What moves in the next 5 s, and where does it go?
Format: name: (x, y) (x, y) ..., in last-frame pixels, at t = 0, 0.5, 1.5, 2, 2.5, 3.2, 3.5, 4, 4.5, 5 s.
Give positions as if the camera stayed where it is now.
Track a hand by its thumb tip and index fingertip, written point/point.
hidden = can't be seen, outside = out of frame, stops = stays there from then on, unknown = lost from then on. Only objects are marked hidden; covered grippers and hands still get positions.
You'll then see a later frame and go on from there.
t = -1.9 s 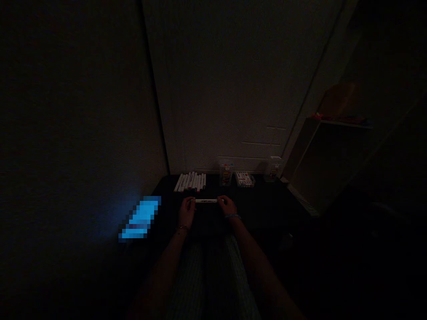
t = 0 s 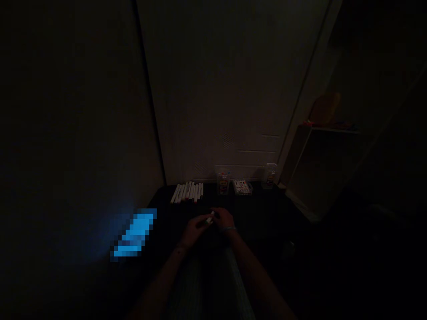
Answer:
white marker pen: (210, 218) (211, 218) (206, 217) (203, 217) (205, 219) (209, 220) (209, 220) (210, 215) (227, 207) (208, 212)
right hand: (212, 216)/(210, 209) (211, 217)/(208, 209) (211, 217)/(209, 211) (210, 218)/(211, 209) (213, 216)/(211, 211) (213, 217)/(209, 211) (213, 217)/(209, 211) (218, 210)/(213, 205) (234, 203)/(243, 198) (210, 215)/(207, 206)

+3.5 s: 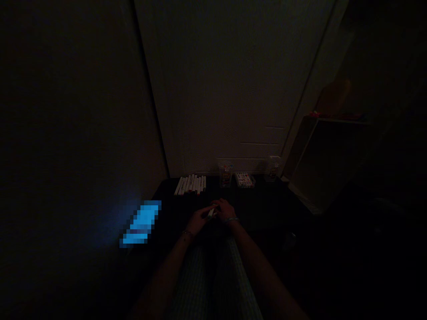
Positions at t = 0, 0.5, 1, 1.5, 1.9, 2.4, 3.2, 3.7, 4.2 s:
white marker pen: (211, 212) (213, 207) (229, 200) (211, 204) (210, 205) (208, 206) (207, 211) (208, 210) (212, 205)
left hand: (215, 216)/(217, 206) (211, 215)/(216, 206) (209, 215)/(216, 210) (208, 212)/(209, 202) (208, 211)/(209, 201) (207, 210)/(210, 200) (203, 212)/(207, 204) (204, 211)/(206, 203) (210, 209)/(211, 206)
right hand: (216, 209)/(212, 203) (220, 202)/(215, 197) (237, 195)/(245, 191) (213, 207)/(210, 199) (211, 208)/(207, 199) (210, 211)/(206, 202) (206, 215)/(203, 207) (206, 215)/(203, 206) (223, 195)/(221, 199)

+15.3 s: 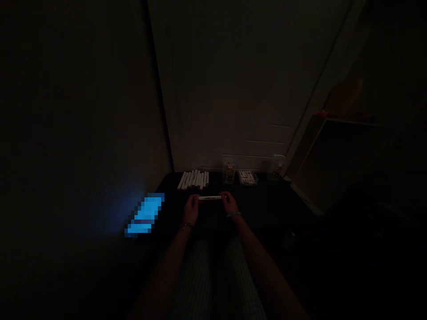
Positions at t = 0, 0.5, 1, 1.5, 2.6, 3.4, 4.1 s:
white marker pen: (210, 197) (209, 197) (209, 197) (209, 198) (210, 198) (198, 199) hidden
left hand: (198, 198)/(200, 198) (199, 198)/(200, 197) (200, 199)/(200, 196) (200, 199)/(201, 197) (199, 199)/(200, 200) (206, 201)/(206, 199) (206, 203)/(206, 200)
right hand: (223, 196)/(220, 195) (223, 196)/(220, 196) (222, 197)/(219, 196) (223, 196)/(220, 196) (223, 196)/(220, 195) (211, 205)/(208, 201) (194, 201)/(192, 192)

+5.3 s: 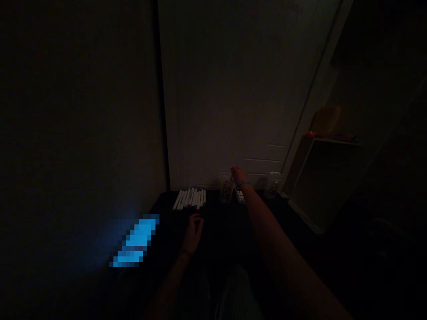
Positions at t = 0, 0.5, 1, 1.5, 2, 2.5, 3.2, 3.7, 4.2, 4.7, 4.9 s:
white marker pen: (201, 198) (201, 198) (201, 198) (201, 199) (201, 217) (206, 213) (210, 221) stops
left hand: (202, 222)/(200, 216) (193, 220)/(190, 215) (191, 219)/(190, 216) (193, 220)/(193, 217) (193, 220)/(193, 217) (195, 220)/(192, 213) (198, 220)/(197, 227) (201, 220)/(201, 225) stops
right hand: (232, 171)/(231, 171) (208, 196)/(206, 191) (195, 219)/(194, 212) (194, 221)/(196, 209) (203, 225)/(206, 217) (217, 219)/(213, 217) (222, 218)/(220, 219) (225, 216)/(224, 227) (225, 216)/(223, 219) (222, 219)/(221, 219) (222, 219)/(221, 219)

